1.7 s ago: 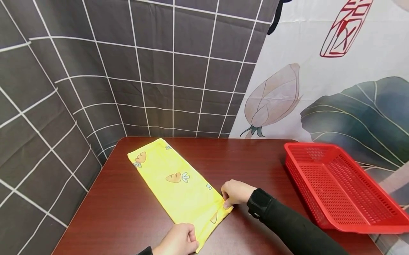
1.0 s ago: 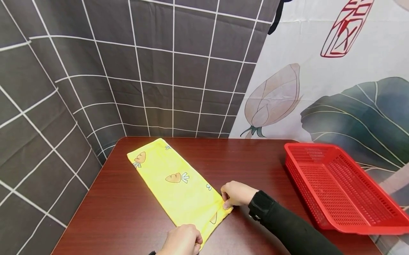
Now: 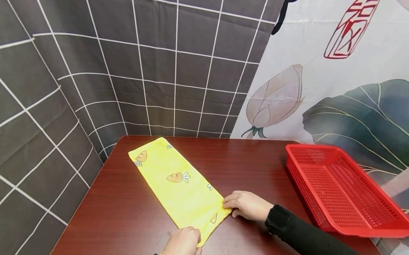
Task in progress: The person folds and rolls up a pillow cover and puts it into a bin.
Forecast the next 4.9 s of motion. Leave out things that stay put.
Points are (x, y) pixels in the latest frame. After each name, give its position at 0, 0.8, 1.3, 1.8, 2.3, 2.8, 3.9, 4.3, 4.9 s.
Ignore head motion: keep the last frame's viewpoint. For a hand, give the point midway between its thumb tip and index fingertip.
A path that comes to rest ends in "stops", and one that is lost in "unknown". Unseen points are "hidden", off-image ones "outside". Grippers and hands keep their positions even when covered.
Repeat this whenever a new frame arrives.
left hand: (201, 250) (198, 239) (198, 239) stops
right hand: (229, 213) (229, 212) (228, 212) (229, 207) (228, 206) (226, 204) (224, 211) stops

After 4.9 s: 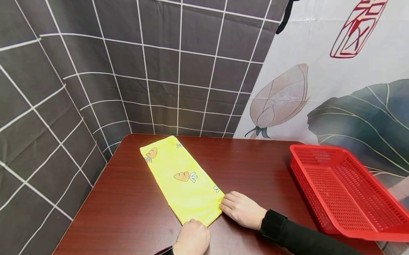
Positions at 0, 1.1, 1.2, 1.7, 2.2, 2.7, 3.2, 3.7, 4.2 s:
left hand: (204, 237) (201, 235) (201, 235) (201, 234) (199, 234) (198, 233) stops
right hand: (224, 209) (222, 203) (222, 203) (219, 203) (218, 203) (219, 204) (220, 203) (219, 203) (223, 206)

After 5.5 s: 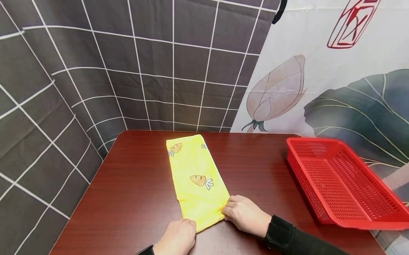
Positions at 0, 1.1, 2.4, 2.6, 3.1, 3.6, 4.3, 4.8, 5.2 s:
yellow carrot-print pillow cover: (197, 181) (199, 183) (200, 184) (200, 184) (200, 183) (200, 182) (206, 185) stops
right hand: (227, 218) (226, 216) (224, 215) (224, 215) (224, 215) (227, 216) (229, 224) stops

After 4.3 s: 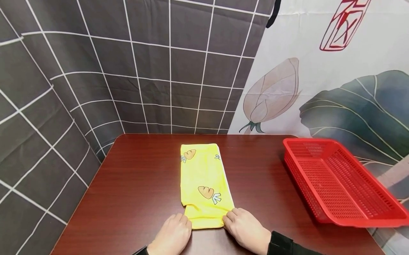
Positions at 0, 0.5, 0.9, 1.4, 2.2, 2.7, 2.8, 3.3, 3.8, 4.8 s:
left hand: (189, 229) (189, 242) (190, 237) (192, 237) (191, 224) (194, 229) (193, 232) stops

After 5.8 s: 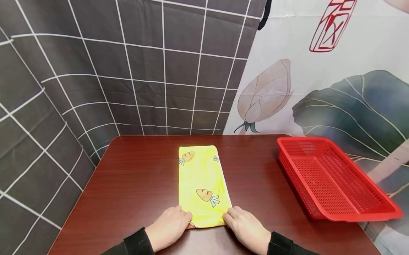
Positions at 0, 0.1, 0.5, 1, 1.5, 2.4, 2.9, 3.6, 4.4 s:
left hand: (191, 227) (189, 227) (187, 221) (186, 219) (187, 228) (187, 224) (188, 224) (188, 223) (185, 217)
right hand: (228, 223) (228, 223) (229, 223) (228, 223) (228, 222) (228, 214) (227, 215) (231, 221) (230, 221)

